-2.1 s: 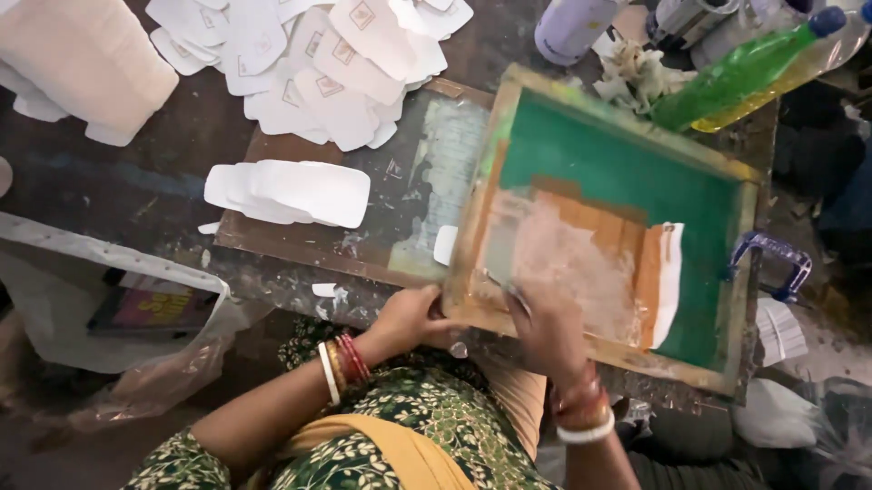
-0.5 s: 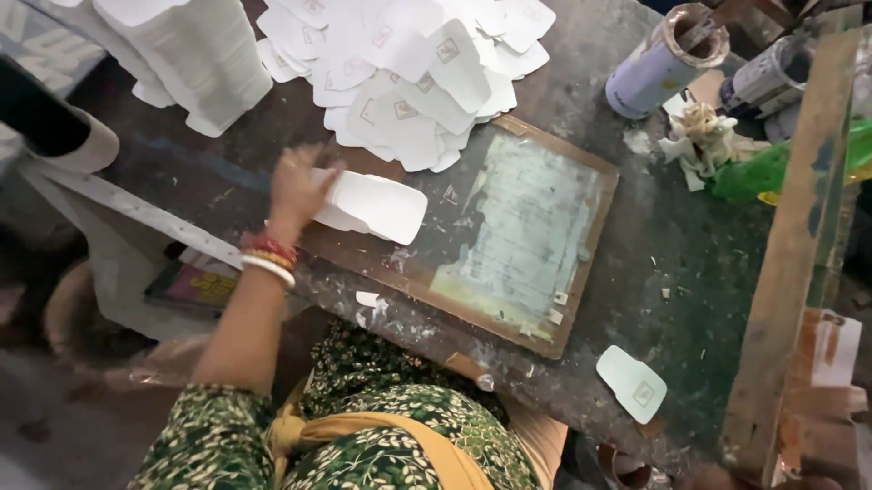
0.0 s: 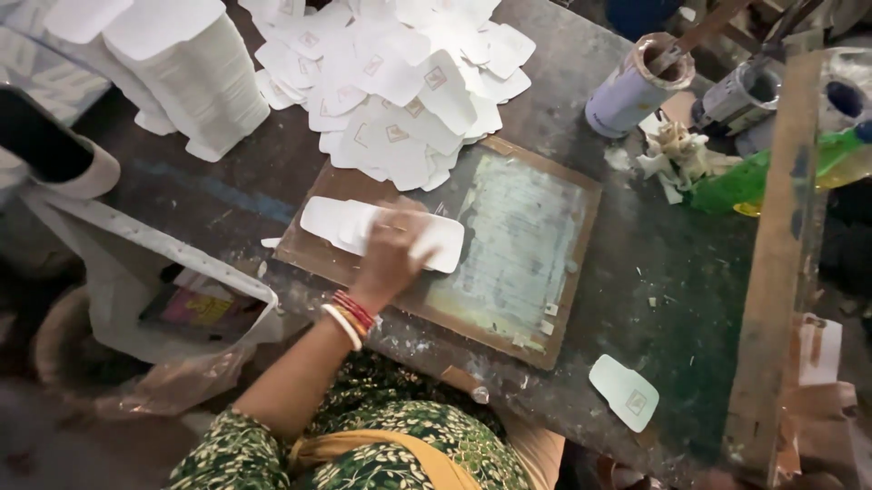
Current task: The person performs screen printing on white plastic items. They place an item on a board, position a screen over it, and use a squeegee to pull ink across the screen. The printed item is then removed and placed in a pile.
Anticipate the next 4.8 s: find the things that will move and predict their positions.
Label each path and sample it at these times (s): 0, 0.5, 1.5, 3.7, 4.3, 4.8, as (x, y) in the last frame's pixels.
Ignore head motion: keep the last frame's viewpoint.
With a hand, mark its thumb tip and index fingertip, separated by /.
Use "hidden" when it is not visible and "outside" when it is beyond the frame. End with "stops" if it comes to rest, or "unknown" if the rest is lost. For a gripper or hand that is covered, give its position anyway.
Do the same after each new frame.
wooden printing screen with green mesh: hidden (786, 275) (739, 261) hidden (779, 305) (783, 300)
small ink-covered squeegee: hidden (830, 425) (751, 391) hidden (826, 448) (832, 444)
white plastic piece: (422, 240) (445, 242) (442, 118) stops
white plastic piece: hidden hidden (414, 236) (424, 238) (506, 295) (507, 293)
left hand: (435, 249)/(422, 217) (470, 279)/(466, 276) (518, 358)/(527, 353) (452, 277)/(453, 268) (514, 335)/(531, 326) (521, 333)/(532, 326)

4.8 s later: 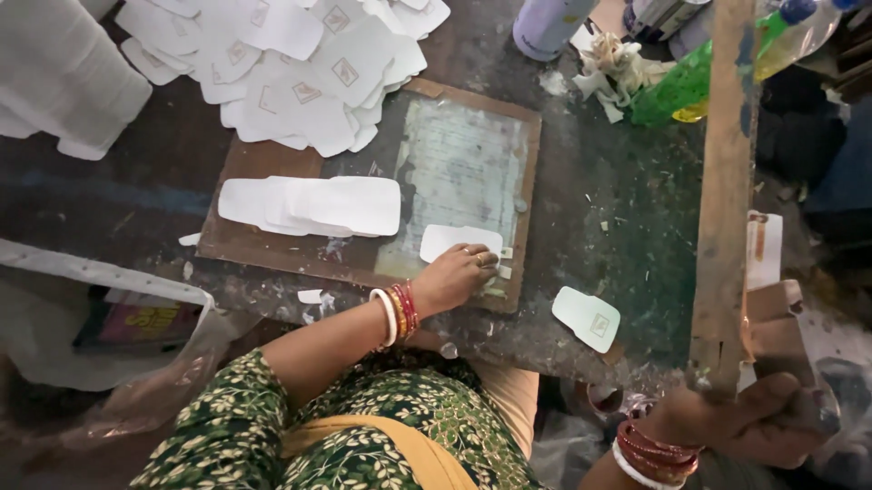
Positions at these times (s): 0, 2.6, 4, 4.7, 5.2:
wooden printing screen with green mesh: (729, 204) hidden (666, 187) (583, 215) (582, 224)
small ink-covered squeegee: (782, 338) hidden (659, 310) (533, 289) (487, 212)
white plastic piece: (461, 245) (289, 49) stops
white plastic piece: (357, 206) (359, 201) (455, 249) stops
left hand: (483, 282)/(494, 273) (393, 231)/(395, 226) (477, 314)/(491, 306) (444, 323)/(423, 312) (448, 322)/(418, 310)

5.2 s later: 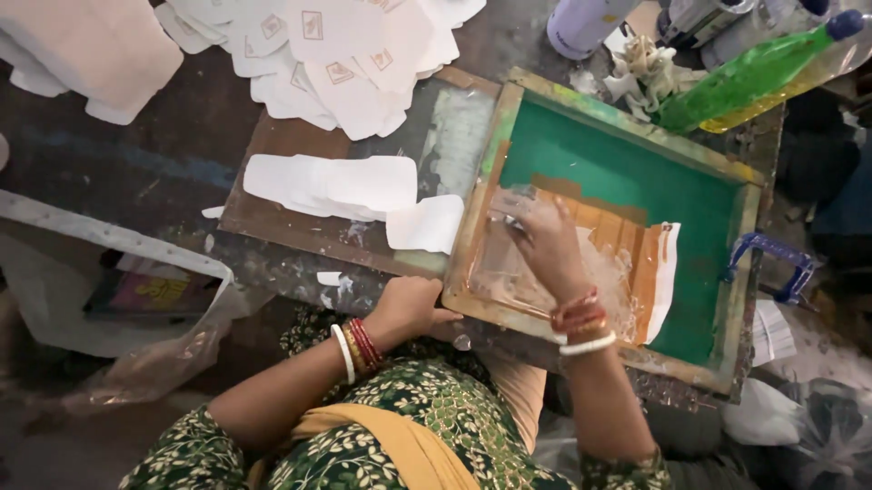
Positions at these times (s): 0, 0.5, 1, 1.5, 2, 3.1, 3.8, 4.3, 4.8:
wooden printing screen with green mesh: (605, 231) (624, 226) (689, 206) (736, 211) (735, 207) (607, 249) (690, 202) (749, 203) (751, 200)
small ink-covered squeegee: (510, 211) (525, 295) (661, 338) (737, 353) (758, 347) (508, 219) (657, 329) (751, 341) (763, 342)
white plastic piece: (471, 245) (471, 245) (478, 248) (325, 28) (325, 28) hidden hidden hidden hidden
white plastic piece: (424, 223) (424, 223) (424, 223) (442, 238) (482, 243) (446, 244) (487, 249) (369, 12) (331, 26)
left hand: (460, 317)/(431, 303) (475, 325)/(447, 307) (461, 217)/(460, 216) (460, 261)/(468, 245) (494, 283)/(508, 272) (450, 325)/(423, 306) (477, 259)/(480, 235) (405, 145)/(389, 121) (409, 215)/(403, 196)
right hand: (511, 231)/(520, 230) (522, 313)/(525, 298) (659, 350)/(672, 344) (737, 382)/(723, 340) (754, 389)/(747, 396) (503, 244)/(500, 229) (642, 337)/(649, 329) (762, 373)/(732, 343) unknown

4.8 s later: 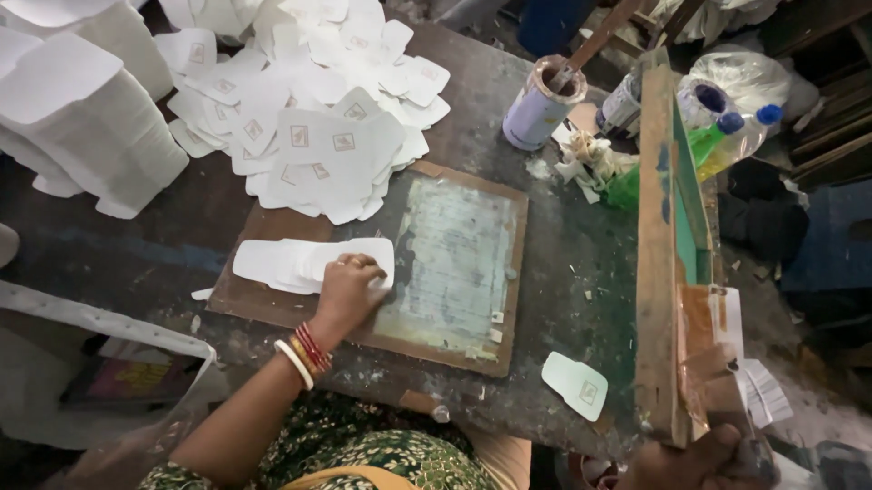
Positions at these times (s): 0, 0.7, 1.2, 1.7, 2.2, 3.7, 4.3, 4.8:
wooden printing screen with green mesh: (671, 262) (676, 260) (673, 273) (582, 283) (566, 290) (634, 267) (599, 272) (567, 295)
small ink-covered squeegee: (709, 388) (727, 390) (730, 393) (520, 359) (469, 336) (671, 388) (569, 369) (477, 282)
white plastic piece: (356, 261) (441, 304) (454, 312) (327, 144) stops
white plastic piece: hidden (383, 291) (383, 291) (383, 291) (383, 291) (452, 299) (433, 301) (433, 301)
left hand: (389, 295)/(383, 278) (459, 342)/(464, 331) (472, 353)/(485, 343) (453, 367)/(451, 375) (431, 390)/(407, 376) (471, 342)/(483, 331) (470, 386)/(478, 384) (432, 391)/(406, 374)

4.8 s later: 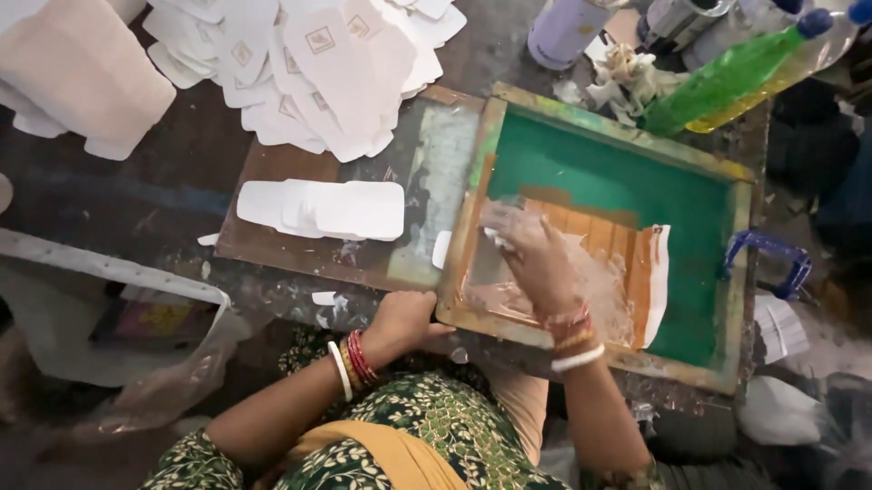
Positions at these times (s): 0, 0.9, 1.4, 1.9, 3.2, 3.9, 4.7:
wooden printing screen with green mesh: (599, 237) (704, 195) (714, 199) (726, 204) (600, 235) (708, 202) (666, 210)
small ink-covered squeegee: (501, 223) (724, 330) (733, 337) (743, 345) (510, 227) (744, 348) (647, 324)
white plastic piece: (441, 249) (492, 262) (330, 60) (330, 60) (330, 60) hidden hidden
white plastic piece: (361, 210) (361, 210) (364, 209) (474, 235) (329, 66) stops
white plastic piece: hidden hidden hidden (361, 210) (361, 210) (474, 245) (449, 256)
left hand: (451, 331)/(424, 314) (471, 234)/(470, 230) (400, 228)/(398, 222) (495, 268)/(507, 255) (459, 334)/(441, 317) (488, 283)/(507, 270) (494, 333)/(503, 325)
right hand: (498, 250)/(489, 231) (713, 366)/(719, 363) unknown

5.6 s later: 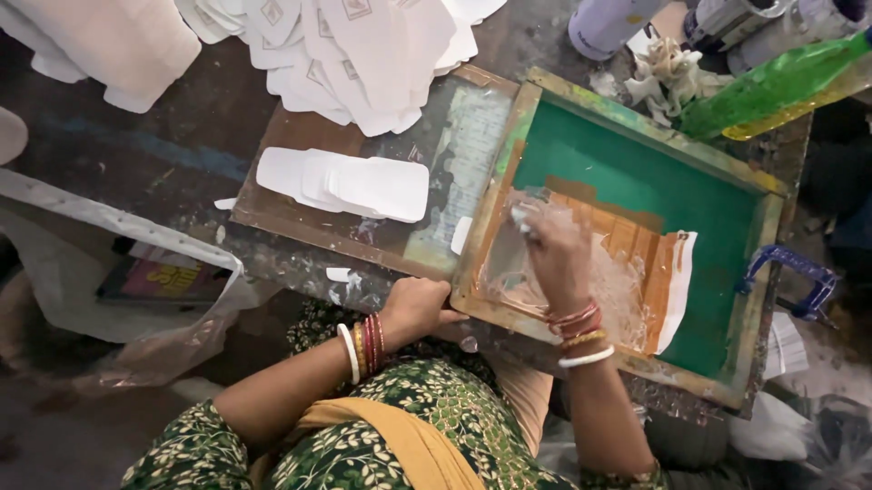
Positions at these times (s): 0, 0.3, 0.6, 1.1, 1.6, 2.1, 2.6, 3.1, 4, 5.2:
wooden printing screen with green mesh: (619, 238) (622, 235) (663, 220) (699, 206) (708, 208) (717, 212) (671, 210) (613, 240) (669, 211) (704, 209)
small ink-covered squeegee: (525, 214) (514, 295) (622, 326) (700, 347) (716, 346) (732, 354) (634, 333) (520, 216) (659, 341) (731, 345)
white plastic piece: (461, 235) (461, 235) (501, 257) outside (357, 34) (357, 34) (357, 34) (357, 34) (357, 34) hidden
white plastic piece: (381, 188) (381, 188) (381, 188) (381, 188) (383, 194) (496, 236) (474, 245) (474, 245) (495, 262) (333, 61)
white plastic piece: hidden hidden hidden hidden hidden (373, 191) (373, 191) (373, 191) (373, 191) (486, 225)
left hand: (463, 320)/(436, 304) (470, 320)/(446, 304) (493, 268)/(489, 239) (427, 136)/(407, 118) (418, 209)/(416, 207) (507, 280)/(516, 272) (501, 342)/(510, 338) (460, 325)/(431, 309) (466, 235)/(465, 234) (506, 271)/(516, 266)
right hand: (528, 233)/(524, 221) (517, 320)/(517, 304) (624, 332)/(634, 324) (696, 362)/(706, 364) (713, 387)/(730, 377) (732, 388)/(747, 382) (642, 338)/(644, 332) (519, 234)/(511, 215) (652, 350)/(665, 340) (729, 379)/(740, 378)

